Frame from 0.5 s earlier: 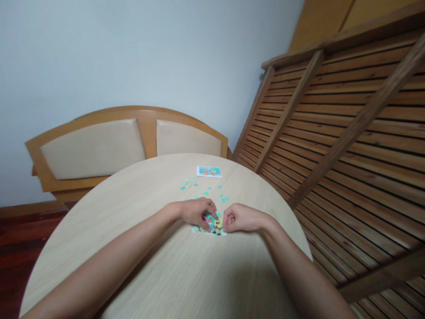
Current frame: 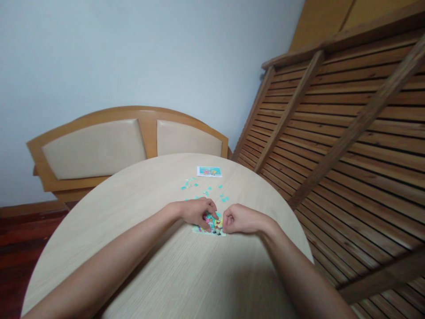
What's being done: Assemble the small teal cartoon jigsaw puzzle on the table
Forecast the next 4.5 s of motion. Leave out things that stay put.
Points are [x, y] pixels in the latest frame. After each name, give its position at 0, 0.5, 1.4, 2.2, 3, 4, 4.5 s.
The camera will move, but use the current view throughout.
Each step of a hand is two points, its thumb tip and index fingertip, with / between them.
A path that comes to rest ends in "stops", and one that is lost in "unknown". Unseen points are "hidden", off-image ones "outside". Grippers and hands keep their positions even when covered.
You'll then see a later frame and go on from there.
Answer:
partly assembled cartoon jigsaw puzzle: [212, 224] [212, 224] [212, 224] [212, 224] [212, 224] [212, 224] [214, 216]
teal puzzle piece: hidden hidden [184, 186] [203, 189] [212, 203] [225, 200] [230, 213]
left hand: [211, 234]/[218, 222] [210, 234]/[217, 222] [182, 189]/[185, 188] [204, 196]/[204, 189] [212, 202]/[213, 194] [217, 231]/[222, 217] [214, 221]/[221, 212]
right hand: [226, 232]/[225, 233] [227, 232]/[227, 234] [223, 215]/[219, 214] [220, 200]/[218, 198] [212, 202]/[210, 203] [227, 204]/[224, 198] [230, 215]/[229, 213]

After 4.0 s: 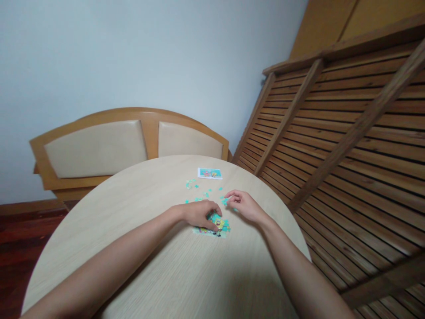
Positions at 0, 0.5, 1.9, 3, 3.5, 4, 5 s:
teal puzzle piece: [226, 202] [230, 215] [235, 208] [229, 214] [221, 209] [218, 215] [221, 216]
left hand: [217, 232]/[222, 218] [214, 222]/[221, 214] [204, 245]/[216, 230] [203, 241]/[215, 233] [209, 256]/[221, 241] [210, 255]/[223, 240] [208, 255]/[221, 238]
right hand: [228, 205]/[224, 200] [230, 216]/[229, 214] [237, 208]/[237, 207] [233, 218]/[226, 214] [221, 209]/[219, 207] [218, 213]/[216, 215] [225, 215]/[221, 215]

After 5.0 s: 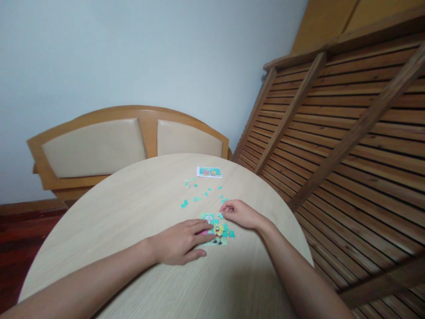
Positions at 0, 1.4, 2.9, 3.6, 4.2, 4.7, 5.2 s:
teal puzzle piece: [220, 215] [206, 215] hidden hidden hidden hidden hidden
left hand: [207, 256]/[220, 239] [212, 277]/[226, 245] [210, 266]/[224, 241] [209, 261]/[221, 238] [210, 260]/[222, 237] unknown
right hand: [224, 215]/[220, 215] [205, 213]/[203, 212] [218, 208]/[214, 207] [221, 214]/[218, 207] [217, 214]/[214, 205] [217, 214]/[213, 207] [210, 205]/[204, 198]

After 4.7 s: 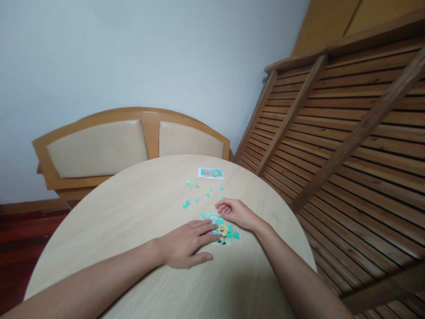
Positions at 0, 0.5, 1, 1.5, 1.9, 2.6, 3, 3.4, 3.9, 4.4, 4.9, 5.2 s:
partly assembled cartoon jigsaw puzzle: [218, 229] [218, 229] [218, 229] [218, 229] [217, 227] [214, 222] [214, 222] [214, 222] [214, 222] [214, 222] [214, 222] [216, 225]
teal puzzle piece: [207, 195] [207, 195] [219, 207] [221, 208] [223, 205] [219, 212] [217, 211] [218, 211] [218, 211] hidden hidden hidden
right hand: [219, 216]/[215, 209] [212, 206]/[206, 199] [221, 209]/[217, 204] [221, 209]/[220, 207] [222, 209]/[221, 205] [221, 212]/[218, 208] [220, 212]/[215, 205] [221, 212]/[216, 206] [220, 214]/[216, 208] [234, 199]/[230, 197] [219, 204]/[219, 199] [220, 205]/[220, 201]

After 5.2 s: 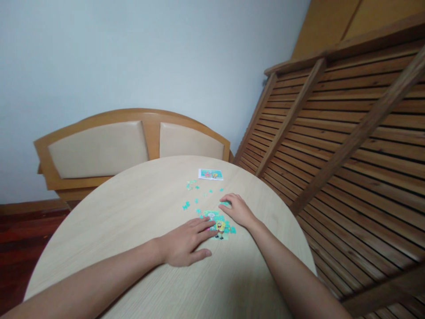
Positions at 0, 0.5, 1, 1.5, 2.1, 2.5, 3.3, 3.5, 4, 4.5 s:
light teal puzzle piece: hidden hidden [188, 187] [190, 186] [186, 190] [190, 208] [196, 235] stops
left hand: [209, 257]/[221, 234] [210, 262]/[223, 238] [194, 206]/[196, 204] [191, 188]/[190, 188] [184, 193]/[185, 193] [187, 206]/[187, 209] [196, 238]/[194, 241] stops
right hand: [220, 206]/[220, 202] [220, 203]/[220, 205] [218, 204]/[220, 206] [219, 206]/[220, 207] [219, 207]/[220, 207] [218, 210]/[218, 207] [211, 241]/[206, 217] stops

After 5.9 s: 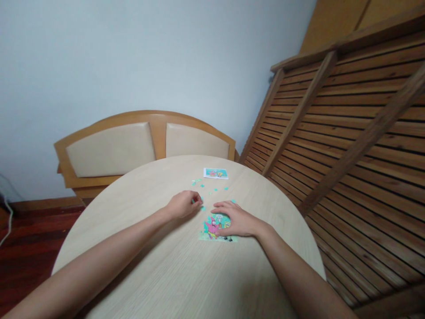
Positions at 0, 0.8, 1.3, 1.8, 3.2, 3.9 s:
partly assembled cartoon jigsaw puzzle: [218, 227] [232, 214] [231, 204] [225, 213] stops
teal puzzle piece: [202, 186] [203, 186] [210, 201] [212, 204] [214, 214] [214, 215]
left hand: [200, 203]/[200, 205] [206, 185]/[205, 181] [210, 197]/[210, 201] [211, 203]/[210, 206] [212, 212]/[215, 214] [211, 212]/[214, 213]
right hand: [216, 238]/[211, 213] [228, 218]/[227, 201] [230, 203]/[230, 194] [224, 213]/[221, 201] [224, 217]/[221, 203] [223, 217]/[220, 204]

